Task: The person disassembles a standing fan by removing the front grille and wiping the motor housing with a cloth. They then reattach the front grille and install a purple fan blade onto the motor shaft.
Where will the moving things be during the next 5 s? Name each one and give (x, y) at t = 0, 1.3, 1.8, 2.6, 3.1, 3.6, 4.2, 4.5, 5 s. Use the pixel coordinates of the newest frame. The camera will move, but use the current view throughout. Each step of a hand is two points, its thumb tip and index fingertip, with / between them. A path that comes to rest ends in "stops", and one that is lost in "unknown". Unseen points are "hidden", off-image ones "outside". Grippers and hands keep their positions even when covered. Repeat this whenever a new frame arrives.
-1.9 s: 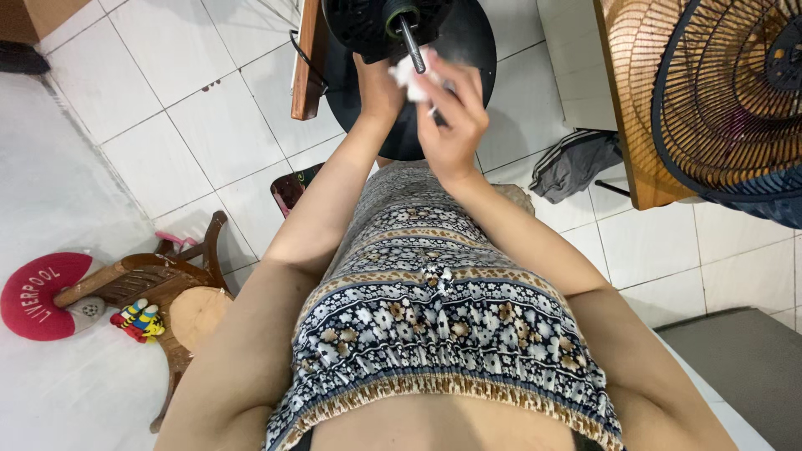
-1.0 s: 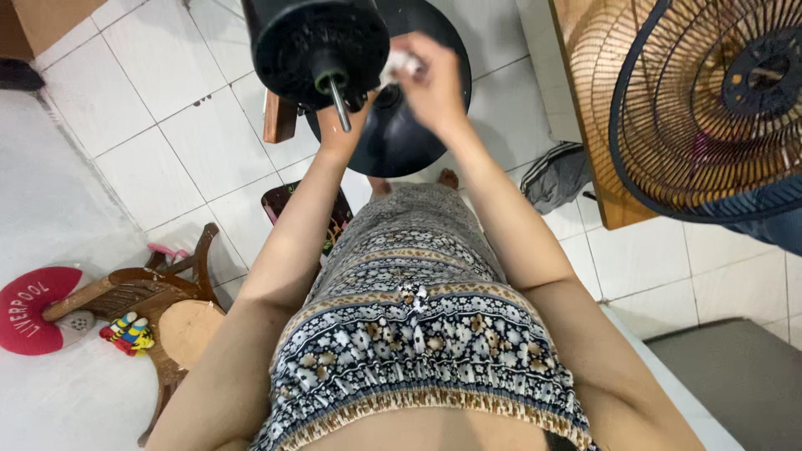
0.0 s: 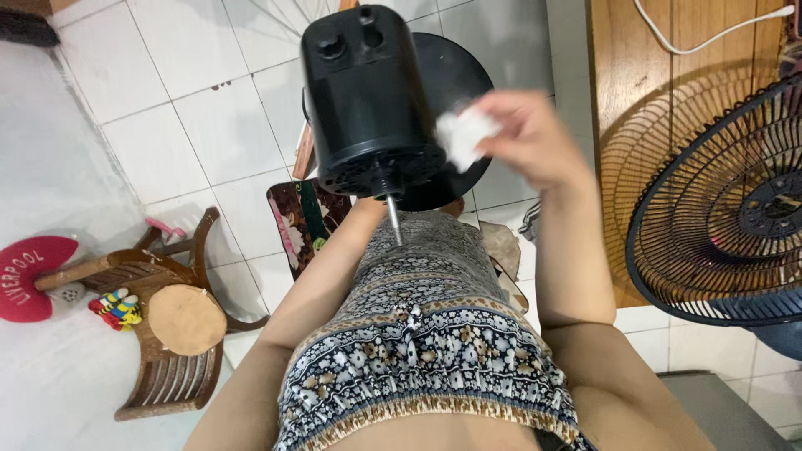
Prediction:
black standing fan body: (371, 106) (267, 105) (300, 114) (413, 128) (433, 192) stops
black fan grille with open hub: (779, 207) (779, 207) (779, 207) (779, 207) (696, 155) (714, 176) (705, 93) (644, 131) (420, 175)
left hand: (420, 150)/(415, 131) (396, 144)/(391, 138) (406, 142)/(401, 127) (400, 113)/(379, 98) (384, 143)/(327, 111) (526, 181)/(521, 134) (489, 132)/(484, 117) (377, 157)/(422, 148) (233, 213)/(230, 166)

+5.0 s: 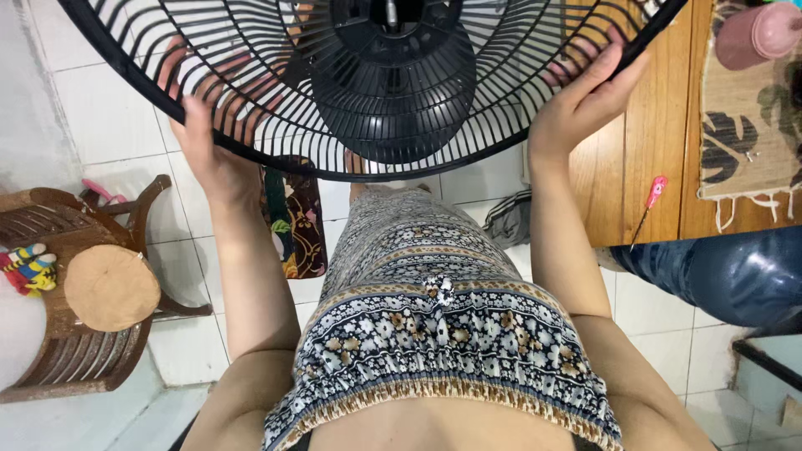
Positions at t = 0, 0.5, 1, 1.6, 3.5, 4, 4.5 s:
black fan grille with open hub: (391, 31) (404, 19) (411, 11) outside (585, 12) (562, 32) outside
left hand: (176, 94)/(179, 49) (216, 64)/(197, 35) (233, 51)/(214, 25) (203, 52)/(176, 34) (429, 18)/outside (426, 26)/(415, 3) (420, 6)/outside
right hand: (618, 51)/(613, 28) (609, 44)/(608, 18) (603, 47)/(613, 18) (572, 48)/(588, 10) unknown

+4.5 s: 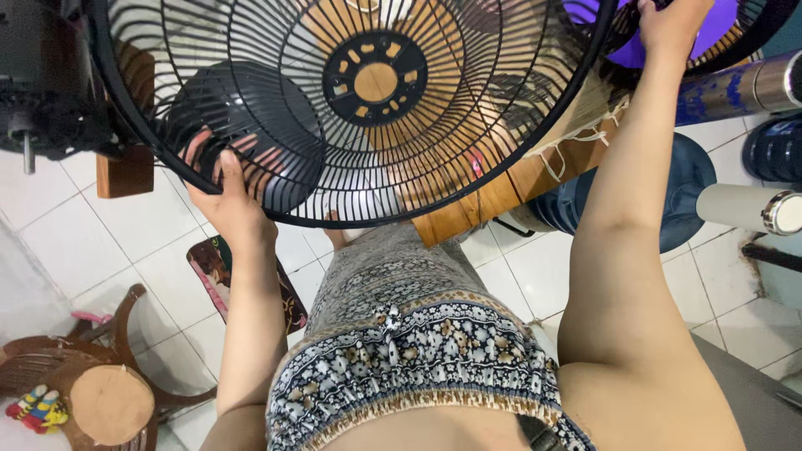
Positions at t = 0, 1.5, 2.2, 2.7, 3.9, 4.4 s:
black fan grille with open hub: (375, 80) (137, 168) (50, 188) (118, 170) (152, 154) (156, 144)
black plastic lock nut: hidden (402, 108) hidden hidden (370, 91) (379, 67)
left hand: (227, 152)/(206, 137) outside outside outside (12, 239)/outside (17, 227)/outside

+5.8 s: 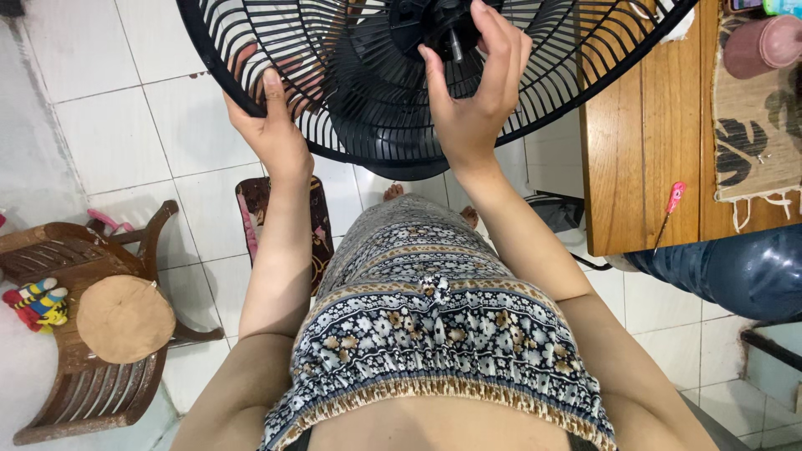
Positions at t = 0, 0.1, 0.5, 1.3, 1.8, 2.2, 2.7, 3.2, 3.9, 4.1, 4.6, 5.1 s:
black fan grille with open hub: (429, 28) (428, 27) (426, 25) (428, 18) (433, 21) (433, 23) (433, 21) (435, 19) (438, 19) (441, 20) (445, 20) (438, 19)
black plastic lock nut: (450, 25) (449, 24) (446, 22) (451, 14) (457, 16) (456, 18) (458, 18) (456, 17) (458, 13) (460, 13) (462, 16) (451, 19)
left hand: (268, 70)/(251, 46) (268, 70)/(250, 47) (266, 71)/(249, 48) (268, 67)/(247, 43) (270, 64)/(251, 41) (271, 64)/(250, 41) (271, 63)/(251, 39) (270, 63)/(251, 38) (271, 62)/(251, 38) (272, 59)/(251, 35) (278, 56)/(257, 30) (273, 58)/(251, 33)
right hand: (424, 46)/(474, 7) (424, 43)/(474, 6) (414, 37)/outside (410, 34)/outside (421, 44)/outside (437, 48)/outside (425, 41)/outside (444, 47)/outside (424, 71)/(480, 32) (434, 72)/(474, 67) (453, 53)/(488, 7) (443, 49)/outside

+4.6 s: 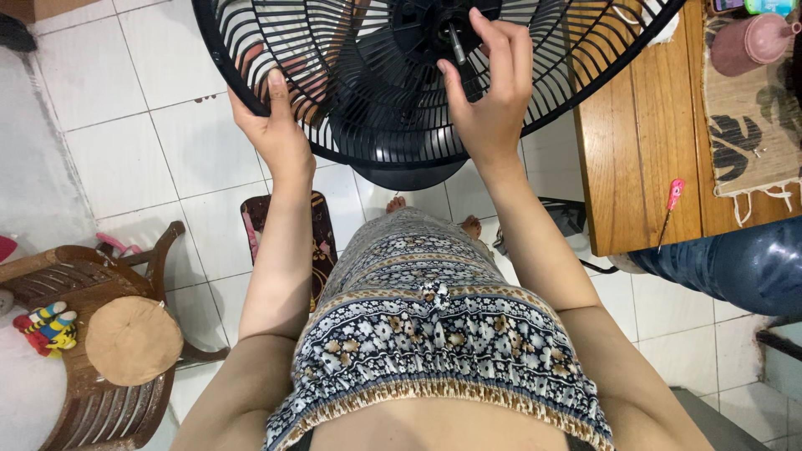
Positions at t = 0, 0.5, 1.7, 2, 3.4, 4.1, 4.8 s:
black fan grille with open hub: (436, 30) (430, 29) (431, 33) (429, 34) (440, 5) (435, 8) (420, 23)
black plastic lock nut: (451, 25) (441, 28) (436, 28) (437, 33) (430, 16) stops
left hand: (277, 70)/(256, 47) (272, 72)/(251, 49) (270, 77)/(253, 57) (269, 77)/(249, 57) (276, 69)/(255, 48) (276, 77)/(256, 59) (260, 84)/(239, 63)
right hand: (444, 60)/(475, 15) (435, 57)/(460, 6) (410, 77)/(463, 65) (422, 64)/(454, 12) outside outside (465, 77)/(488, 39)

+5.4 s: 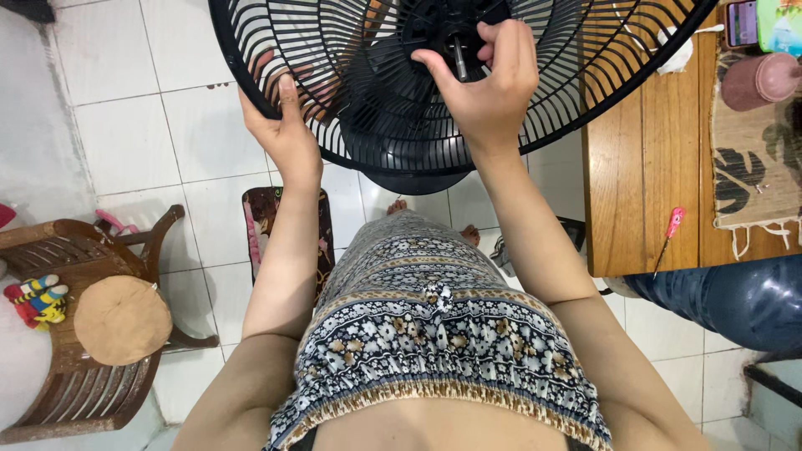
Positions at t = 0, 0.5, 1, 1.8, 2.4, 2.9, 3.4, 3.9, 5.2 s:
black fan grille with open hub: (454, 31) (452, 29) (459, 32) (470, 38) (473, 44) (475, 37) (473, 40) (473, 42) (467, 47)
black plastic lock nut: (455, 36) (453, 34) (461, 37) (470, 43) (473, 53) (477, 42) (478, 44) (474, 50) (463, 56)
left hand: (285, 76)/(269, 55) (284, 74)/(266, 52) (287, 72)/(270, 51) (296, 73)/(280, 52) (297, 72)/(280, 49) (297, 71)/(282, 47) (300, 70)/(284, 48) (300, 71)/(285, 48) (292, 57)/(276, 32)
right hand: (417, 53)/(480, 35) (413, 43)/(483, 43) (434, 44)/(485, 24) (450, 52)/(486, 34) (446, 58)/(490, 22) (448, 35)/(496, 43) (456, 51)/(504, 28) (448, 63)/(500, 39) (440, 70)/(475, 33)

